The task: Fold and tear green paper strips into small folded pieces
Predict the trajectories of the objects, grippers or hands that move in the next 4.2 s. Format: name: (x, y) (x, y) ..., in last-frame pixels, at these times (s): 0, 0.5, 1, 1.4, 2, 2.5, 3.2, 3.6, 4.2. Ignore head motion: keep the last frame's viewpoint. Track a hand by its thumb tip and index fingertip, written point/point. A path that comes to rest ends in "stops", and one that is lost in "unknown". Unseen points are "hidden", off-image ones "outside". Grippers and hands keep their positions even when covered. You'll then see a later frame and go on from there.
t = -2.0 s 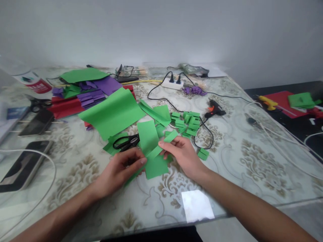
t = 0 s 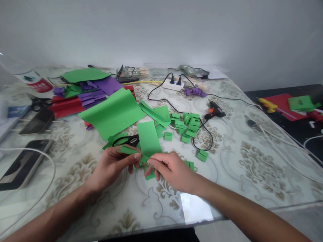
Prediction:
long green paper strip: (145, 160) (145, 160) (144, 156) (145, 160) (144, 158) (140, 156) (132, 149) (135, 153) (126, 145)
left hand: (142, 155)/(141, 158) (147, 160)/(145, 164) (135, 149)/(134, 151) (142, 154)/(140, 160) (135, 148)/(135, 149) (130, 142)/(126, 150) (125, 141)/(120, 151) (132, 146)/(129, 153) (120, 135)/(114, 147)
right hand: (147, 160)/(147, 176) (147, 162)/(144, 175) (149, 158)/(147, 171) (144, 161)/(144, 173) (146, 160)/(145, 172) (144, 162)/(144, 172) (146, 158)/(144, 168) (143, 161)/(142, 171) (146, 157)/(147, 169)

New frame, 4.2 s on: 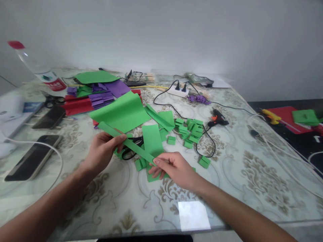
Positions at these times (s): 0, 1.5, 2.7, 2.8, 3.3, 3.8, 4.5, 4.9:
long green paper strip: (132, 146) (143, 159) (141, 159) (141, 159) (143, 159) (139, 154) (146, 157) (147, 157)
left hand: (126, 136)/(120, 147) (149, 160)/(144, 168) (148, 159)/(144, 167) (148, 160)/(143, 168) (133, 143)/(128, 152) (123, 134)/(123, 137) (144, 152)/(145, 151) (144, 153)/(139, 158)
right hand: (151, 159)/(150, 171) (147, 166)/(148, 173) (147, 167)/(147, 172) (147, 167)/(148, 173) (148, 165)/(148, 171) (150, 162)/(150, 167) (146, 166)/(145, 162) (149, 164)/(145, 160)

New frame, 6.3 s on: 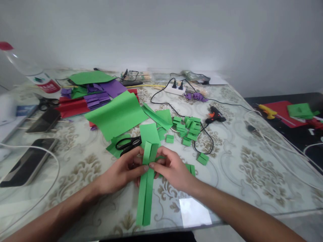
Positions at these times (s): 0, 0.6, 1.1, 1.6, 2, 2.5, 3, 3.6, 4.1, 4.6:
long green paper strip: (147, 176) (149, 175) (148, 175) (149, 168) (146, 160) (145, 166) (145, 163) (147, 160) (145, 158) (145, 158)
left hand: (150, 166)/(148, 163) (148, 163)/(147, 159) (143, 157)/(147, 158) (142, 155)/(144, 154) (146, 155)/(144, 154) (140, 151)/(141, 140) (148, 169)/(151, 156) (145, 159)/(140, 162) (145, 159)/(143, 151) (145, 156)/(139, 151)
right hand: (146, 166)/(154, 160) (148, 165)/(153, 158) (152, 157)/(150, 154) (148, 159)/(149, 154) (149, 163)/(151, 151) (150, 168)/(141, 158) (151, 166)/(146, 155) (145, 172)/(148, 155) (148, 164)/(150, 158) (151, 158)/(152, 156)

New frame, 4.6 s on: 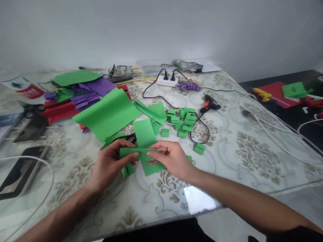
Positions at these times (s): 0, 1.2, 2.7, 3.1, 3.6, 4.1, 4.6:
long green paper strip: (140, 155) (139, 155) (139, 156) (141, 153) (141, 151) (142, 147) (141, 147)
left hand: (140, 153)/(133, 148) (138, 154)/(133, 150) (138, 155)/(136, 151) (136, 152)/(129, 150) (128, 149)/(126, 153) (129, 147)/(127, 147) (125, 146)/(124, 148)
right hand: (145, 154)/(148, 152) (146, 152)/(149, 151) (147, 152)/(149, 151) (149, 150)/(150, 149) (151, 148)/(151, 148) (154, 143)/(154, 143) (153, 143)/(154, 143)

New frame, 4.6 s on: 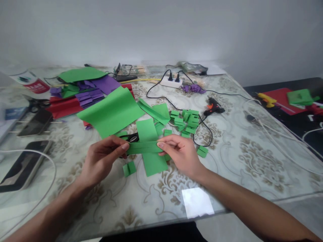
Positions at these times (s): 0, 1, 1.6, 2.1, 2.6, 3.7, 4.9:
long green paper strip: (144, 147) (146, 143) (148, 177) (149, 180) (150, 185) (145, 183) (150, 172)
left hand: (128, 145)/(127, 147) (133, 144)/(132, 148) (143, 157)/(141, 164) (143, 159)/(140, 165) (145, 164)/(143, 171) (143, 163)/(139, 169) (136, 158)/(133, 165)
right hand: (157, 143)/(157, 144) (159, 140)/(159, 141) (143, 174)/(154, 170) (144, 164)/(151, 166) (147, 167)/(150, 168) (153, 166)/(154, 166) (150, 154)/(156, 156)

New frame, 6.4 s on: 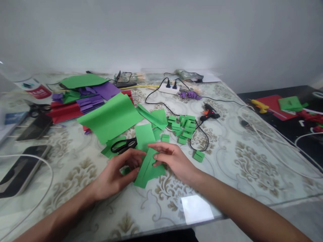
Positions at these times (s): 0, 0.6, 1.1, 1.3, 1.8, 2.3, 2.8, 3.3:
long green paper strip: (146, 167) (142, 178) (139, 182) (133, 180) (132, 179) (137, 164) (138, 164) (141, 159)
left hand: (141, 167)/(146, 156) (140, 166)/(144, 166) (140, 166)/(142, 167) (141, 172)/(141, 169) (141, 176)/(140, 170) (136, 170)/(138, 150) (136, 167)/(138, 160) (137, 166)/(140, 156)
right hand: (152, 157)/(147, 146) (147, 168)/(142, 156) (149, 171)/(141, 159) (148, 173)/(145, 163) (143, 180)/(145, 163) (144, 168)/(149, 156) (146, 168)/(146, 157) (148, 160)/(148, 152)

